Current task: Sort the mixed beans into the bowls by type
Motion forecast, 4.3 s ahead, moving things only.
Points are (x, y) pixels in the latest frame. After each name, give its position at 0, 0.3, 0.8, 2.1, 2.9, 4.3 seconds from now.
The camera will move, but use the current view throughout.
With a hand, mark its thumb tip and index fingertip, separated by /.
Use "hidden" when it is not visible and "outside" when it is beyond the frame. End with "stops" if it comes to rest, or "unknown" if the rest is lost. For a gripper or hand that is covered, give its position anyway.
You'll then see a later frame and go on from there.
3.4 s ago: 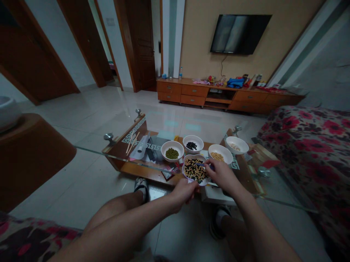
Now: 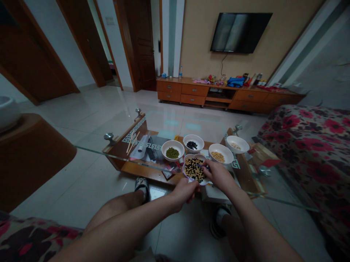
small metal spoon: (205, 167) (205, 166) (187, 155) (200, 172) (198, 172) (203, 149)
right hand: (204, 168)/(203, 168) (204, 167)/(203, 167) (191, 157)/(189, 157) (201, 172)/(200, 172) (200, 173)/(199, 172) (206, 151)/(204, 151)

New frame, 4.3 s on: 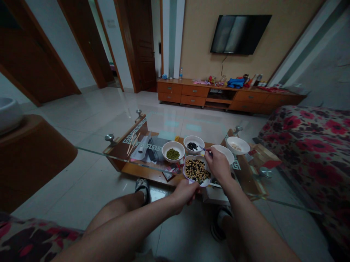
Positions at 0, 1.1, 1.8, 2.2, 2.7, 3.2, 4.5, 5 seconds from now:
small metal spoon: (204, 150) (205, 170) (198, 172) (199, 172) (199, 173) (199, 174) (187, 156) (195, 164)
right hand: (206, 152)/(205, 152) (205, 171)/(204, 170) (201, 174)/(200, 174) (201, 174)/(200, 175) (201, 175)/(200, 175) (201, 175)/(200, 176) (191, 157)/(189, 157) (197, 166)/(195, 166)

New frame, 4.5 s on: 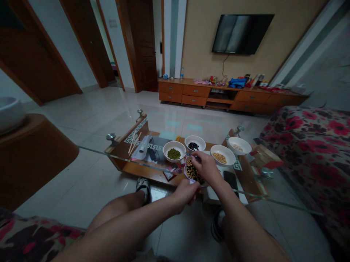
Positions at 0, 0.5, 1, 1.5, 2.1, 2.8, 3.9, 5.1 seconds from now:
small metal spoon: (189, 156) (196, 164) (205, 171) (200, 174) (199, 174) (199, 174) (186, 157) (200, 170)
right hand: (193, 157)/(191, 157) (199, 166)/(196, 166) (204, 172)/(203, 174) (202, 175)/(201, 175) (202, 175)/(201, 176) (202, 175)/(200, 176) (189, 160)/(188, 160) (202, 172)/(202, 174)

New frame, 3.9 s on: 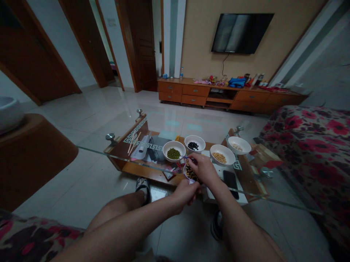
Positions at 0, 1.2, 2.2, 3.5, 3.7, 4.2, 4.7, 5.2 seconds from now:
small metal spoon: (186, 157) (200, 170) (199, 172) (197, 164) (193, 161) (187, 157) (194, 160) (203, 167)
right hand: (189, 160)/(187, 160) (202, 172)/(201, 173) (202, 173)/(201, 174) (199, 166)/(197, 166) (196, 162)/(193, 162) (192, 159)/(189, 158) (197, 161)/(194, 160) (204, 168)/(202, 167)

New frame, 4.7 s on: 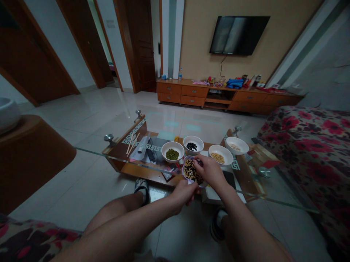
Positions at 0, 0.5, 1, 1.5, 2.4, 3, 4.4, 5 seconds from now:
small metal spoon: (192, 160) (201, 167) (198, 169) (195, 171) (195, 171) (194, 163) (192, 160) (204, 168)
right hand: (195, 161)/(193, 160) (202, 168)/(201, 168) (200, 171)/(198, 172) (197, 172)/(196, 173) (197, 172)/(195, 173) (197, 163)/(194, 163) (196, 161)/(193, 160) (204, 169)/(203, 169)

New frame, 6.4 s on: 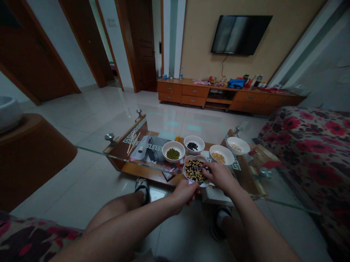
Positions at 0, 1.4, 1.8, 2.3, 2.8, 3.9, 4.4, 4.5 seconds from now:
small metal spoon: (204, 168) (187, 157) (187, 157) (193, 160) (203, 167) (199, 173) stops
right hand: (204, 169)/(202, 170) (190, 159)/(189, 160) (190, 159)/(189, 159) (194, 161)/(192, 160) (204, 168)/(202, 169) (201, 174)/(199, 175) stops

